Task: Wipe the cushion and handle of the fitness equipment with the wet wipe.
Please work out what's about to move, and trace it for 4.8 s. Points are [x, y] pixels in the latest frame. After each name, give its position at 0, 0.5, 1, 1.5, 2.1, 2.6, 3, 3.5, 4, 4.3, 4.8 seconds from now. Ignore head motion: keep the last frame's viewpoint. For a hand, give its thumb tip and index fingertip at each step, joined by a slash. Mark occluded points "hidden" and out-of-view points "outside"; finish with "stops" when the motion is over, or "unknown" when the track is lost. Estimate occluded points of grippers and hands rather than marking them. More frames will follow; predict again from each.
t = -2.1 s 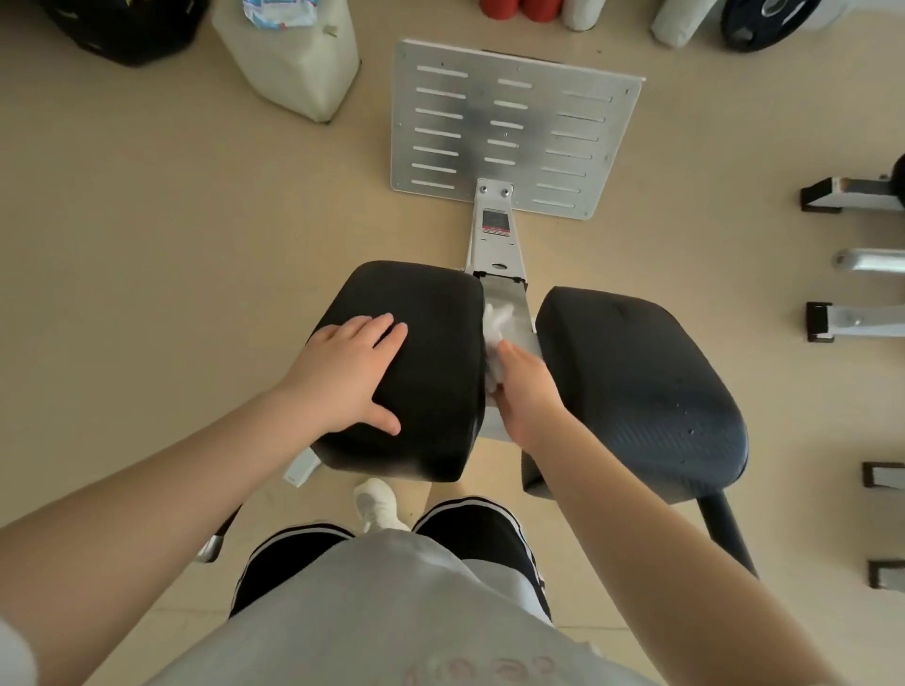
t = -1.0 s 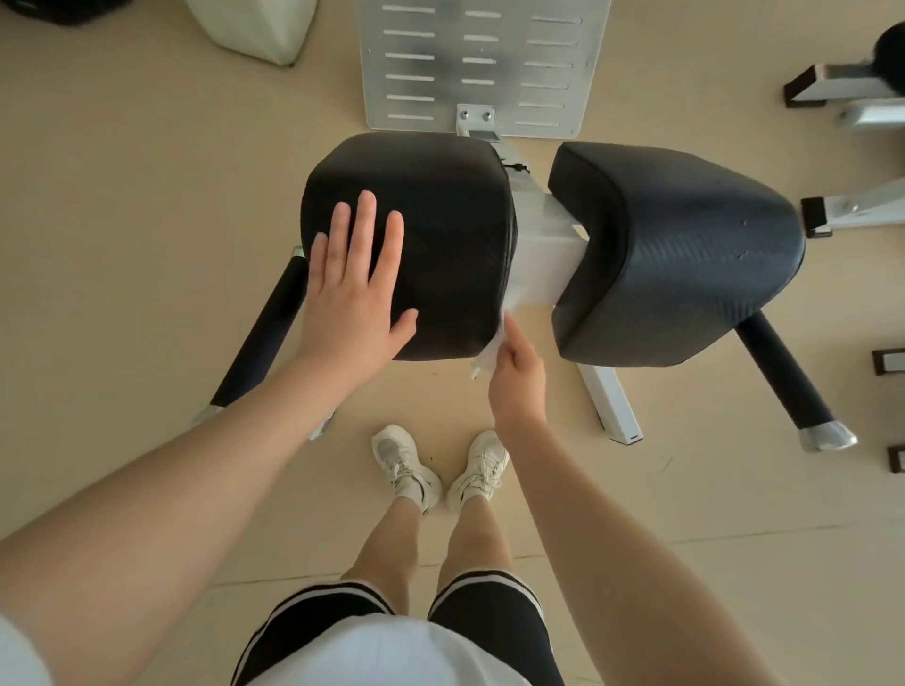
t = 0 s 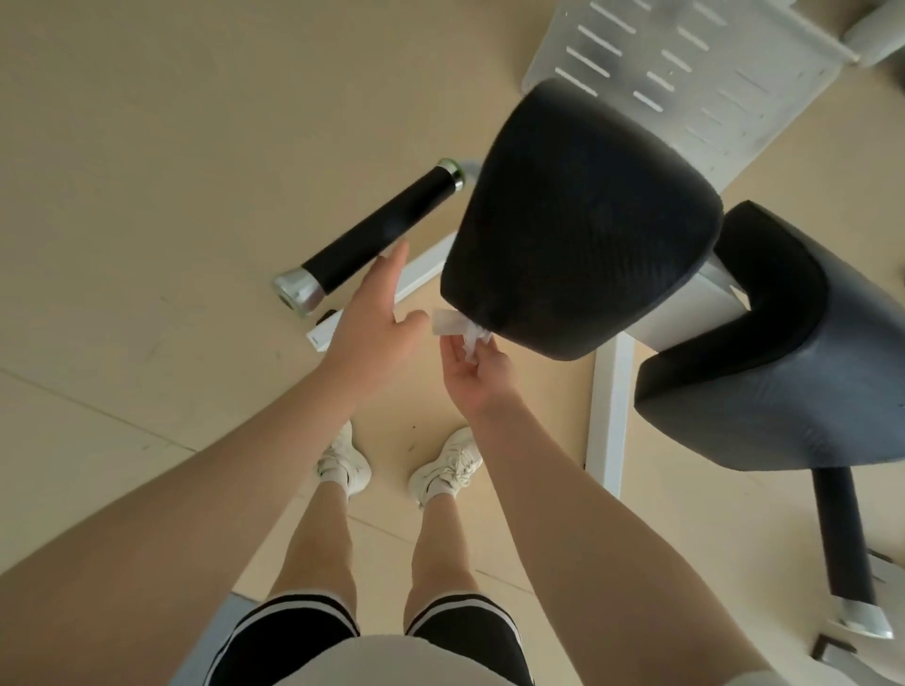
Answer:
white wet wipe: [461, 328] [388, 98] [409, 315] [397, 178] [385, 200] [389, 141] [338, 252] [363, 282] [421, 280] [357, 231] [423, 299]
left hand: [411, 305]/[404, 227] [354, 274]/[352, 213] [333, 286]/[347, 244] [331, 279]/[347, 250] [305, 245]/[319, 276] [299, 256]/[318, 259] [312, 256]/[331, 257] [361, 235]/[348, 240] [343, 189]/[368, 207] [322, 263]/[360, 238] [338, 202]/[368, 183]
right hand: [469, 338]/[460, 319] [454, 162]/[424, 118] [438, 296]/[427, 270] [394, 206]/[376, 192] [436, 198]/[447, 150] [420, 168]/[407, 139] [357, 272]/[334, 259] [422, 247]/[412, 251] [451, 269]/[450, 246] [400, 237]/[376, 227] [464, 293]/[446, 274]

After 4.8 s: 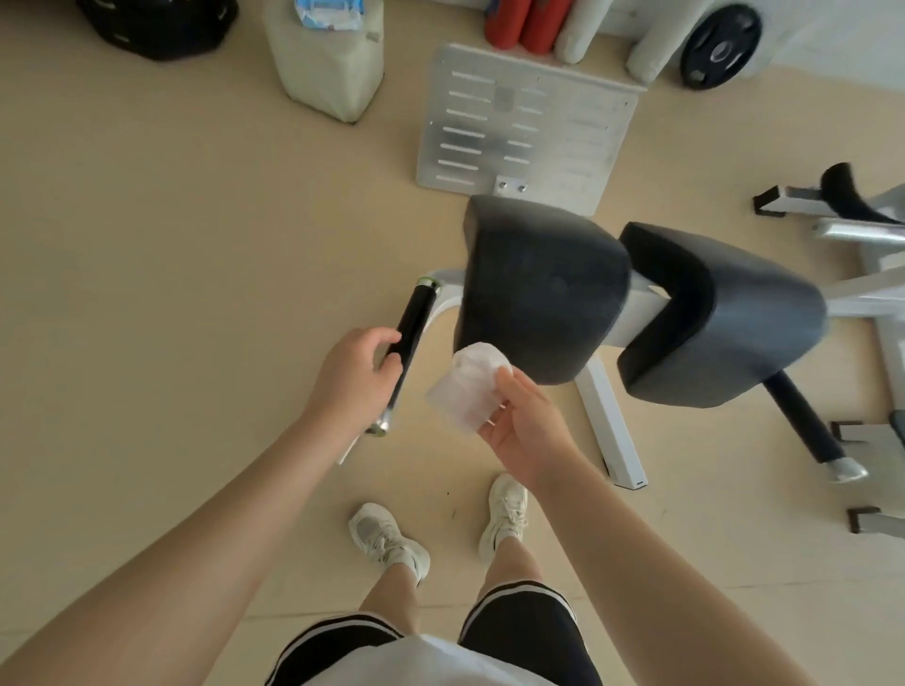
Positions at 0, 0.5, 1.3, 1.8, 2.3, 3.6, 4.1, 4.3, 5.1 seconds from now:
white wet wipe: [470, 386] [775, 267] [684, 179] [688, 227] [676, 219] [698, 228] [715, 235] [694, 226] [669, 220]
left hand: [390, 347]/[398, 325] [730, 273]/[723, 252] [682, 233]/[636, 218] [681, 244]/[646, 236] [662, 236]/[642, 229] [671, 234]/[654, 230] [671, 241]/[657, 239] [671, 241]/[660, 239] [647, 212]/[639, 234]
right hand: [495, 370]/[478, 363] [796, 254]/[789, 243] [705, 176]/[684, 166] [690, 229]/[674, 231] [683, 219]/[663, 219] [685, 231]/[677, 242] [693, 239]/[688, 248] [672, 227]/[661, 242] [644, 230]/[632, 225]

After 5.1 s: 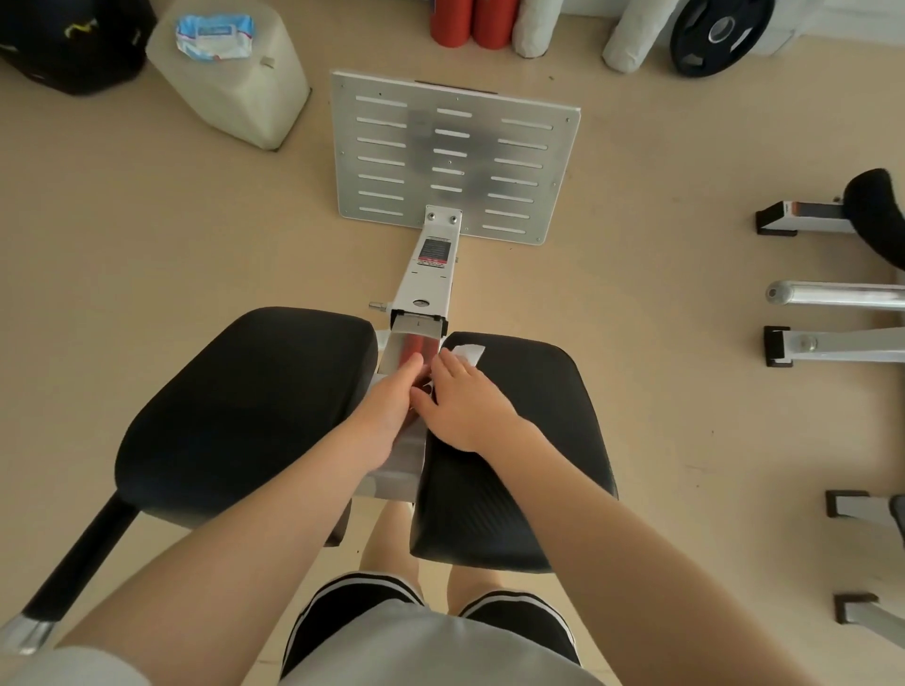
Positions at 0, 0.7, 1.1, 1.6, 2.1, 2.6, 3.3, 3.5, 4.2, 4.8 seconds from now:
white wet wipe: [465, 356] [468, 364] [554, 376] [549, 388] [462, 394] [462, 400] [487, 420] [459, 425] [451, 439] [515, 485]
left hand: [424, 355]/[441, 365] [431, 345]/[445, 365] [427, 350]/[444, 368] [422, 393]/[437, 387] [415, 397]/[444, 398] [417, 398]/[440, 403] [412, 401]/[442, 410] [407, 404]/[443, 413] [402, 424]/[448, 435] [411, 472]/[454, 450]
right hand: [411, 383]/[430, 355] [424, 403]/[433, 363] [507, 396]/[518, 386] [527, 408]/[526, 382] [424, 434]/[430, 396] [410, 433]/[425, 407] [433, 441]/[450, 423] [415, 464]/[439, 410] [395, 490]/[407, 431] [449, 533]/[491, 463]

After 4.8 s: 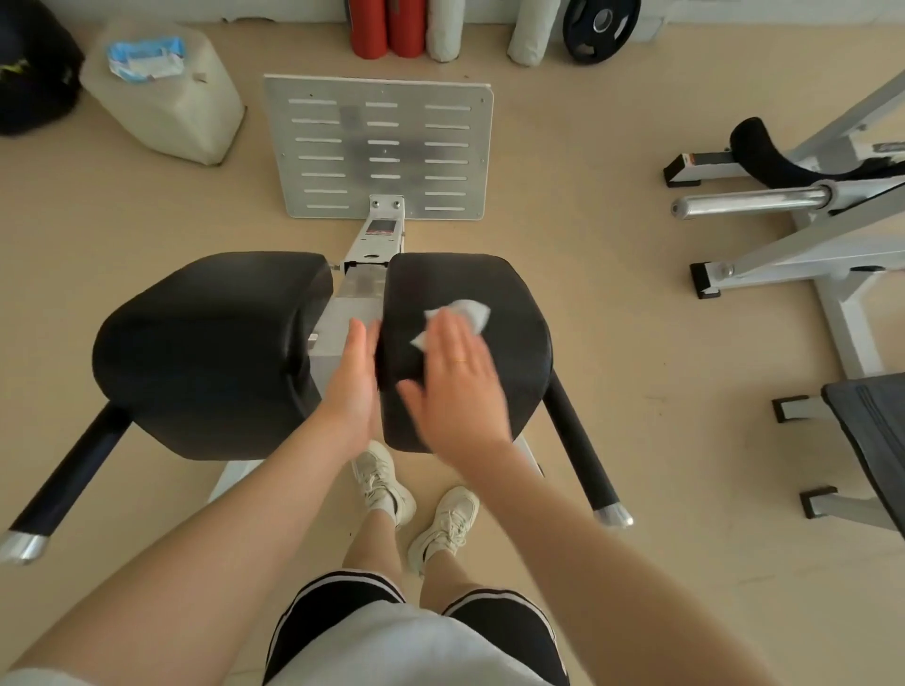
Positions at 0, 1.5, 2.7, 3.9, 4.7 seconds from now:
white wet wipe: [457, 320] [424, 325] [438, 361] [532, 405] [518, 422]
left hand: [365, 317]/[404, 312] [352, 333]/[400, 330] [351, 398]/[390, 359] [361, 426]/[385, 357] [365, 446]/[382, 386]
right hand: [407, 370]/[435, 307] [366, 360]/[398, 308] [376, 407]/[415, 351] [486, 418]/[528, 384] [474, 434]/[509, 396]

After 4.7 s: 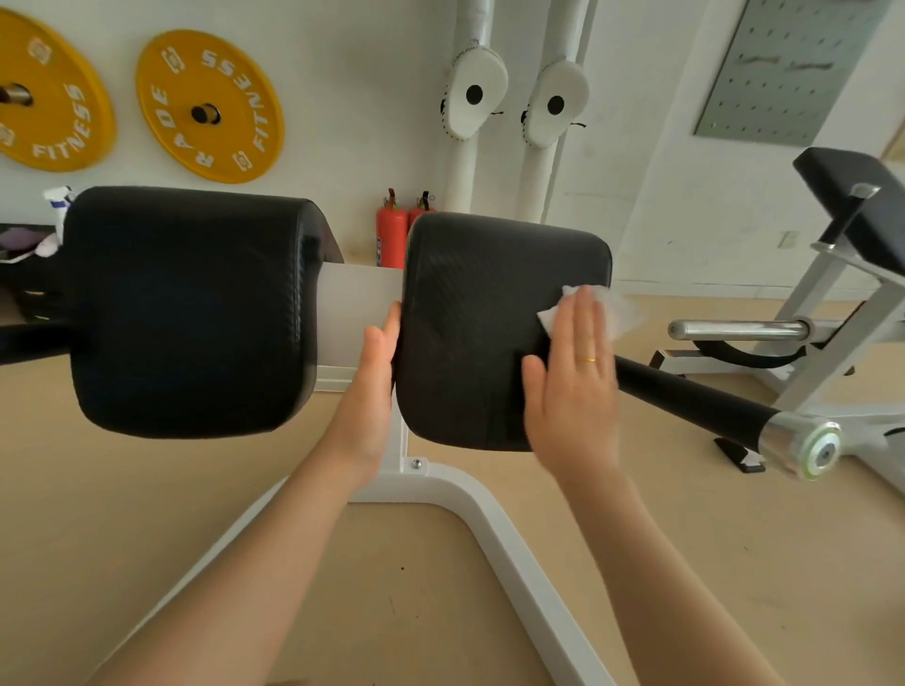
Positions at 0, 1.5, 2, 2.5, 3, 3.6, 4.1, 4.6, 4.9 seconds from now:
white wet wipe: [590, 313] [573, 328] [495, 414] [511, 410] [503, 458] [507, 435] [487, 322] [433, 415] [541, 284]
left hand: [379, 319]/[405, 297] [393, 339]/[402, 310] [392, 344]/[402, 311] [482, 378]/[436, 305] [519, 455]/[511, 432] [492, 435]/[512, 441] [399, 376]/[437, 376] [382, 386]/[386, 357] [408, 388]/[406, 351]
right hand: [531, 346]/[569, 291] [571, 385]/[567, 331] [516, 456]/[483, 425] [537, 425]/[511, 391] [503, 453]/[490, 447] [491, 470]/[493, 448] [503, 326]/[495, 313] [434, 442]/[417, 423] [566, 301]/[550, 291]

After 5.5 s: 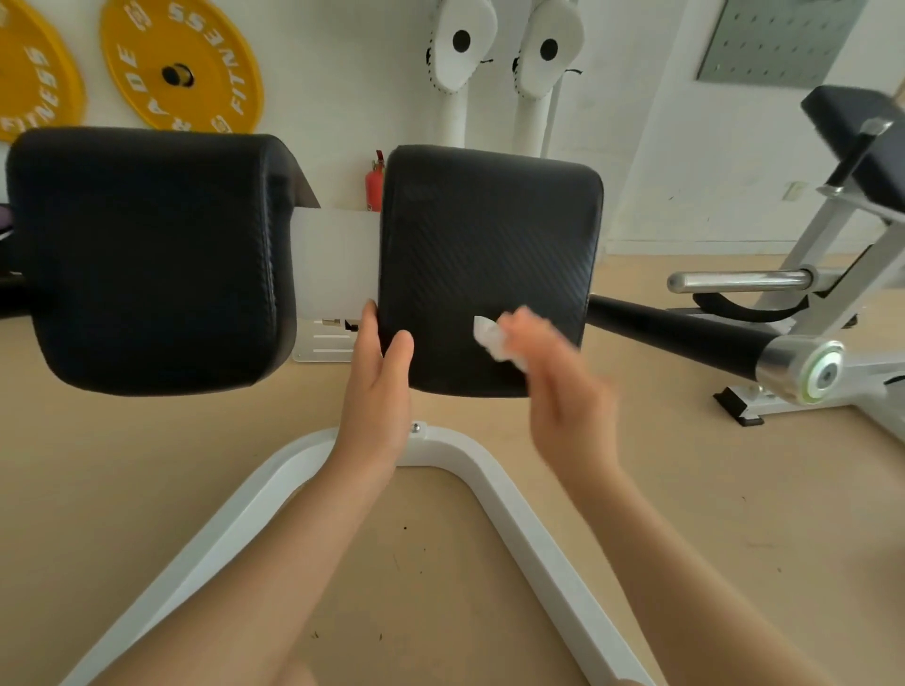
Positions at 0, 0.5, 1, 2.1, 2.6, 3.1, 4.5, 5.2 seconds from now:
white wet wipe: [495, 338] [552, 304] [456, 334] [381, 183] [381, 202] [408, 179] [413, 257] [535, 241]
left hand: [402, 327]/[372, 287] [389, 326]/[381, 287] [365, 314]/[377, 292] [293, 192]/[361, 212] [335, 168]/[373, 167] [423, 137]/[406, 169] [423, 203]/[402, 222] [479, 164]/[474, 186]
right hand: [524, 344]/[502, 323] [539, 335]/[523, 313] [479, 314]/[451, 285] [403, 162]/[386, 185] [387, 182]/[381, 204] [398, 181]/[386, 198] [421, 252]/[407, 259] [527, 238]/[522, 244]

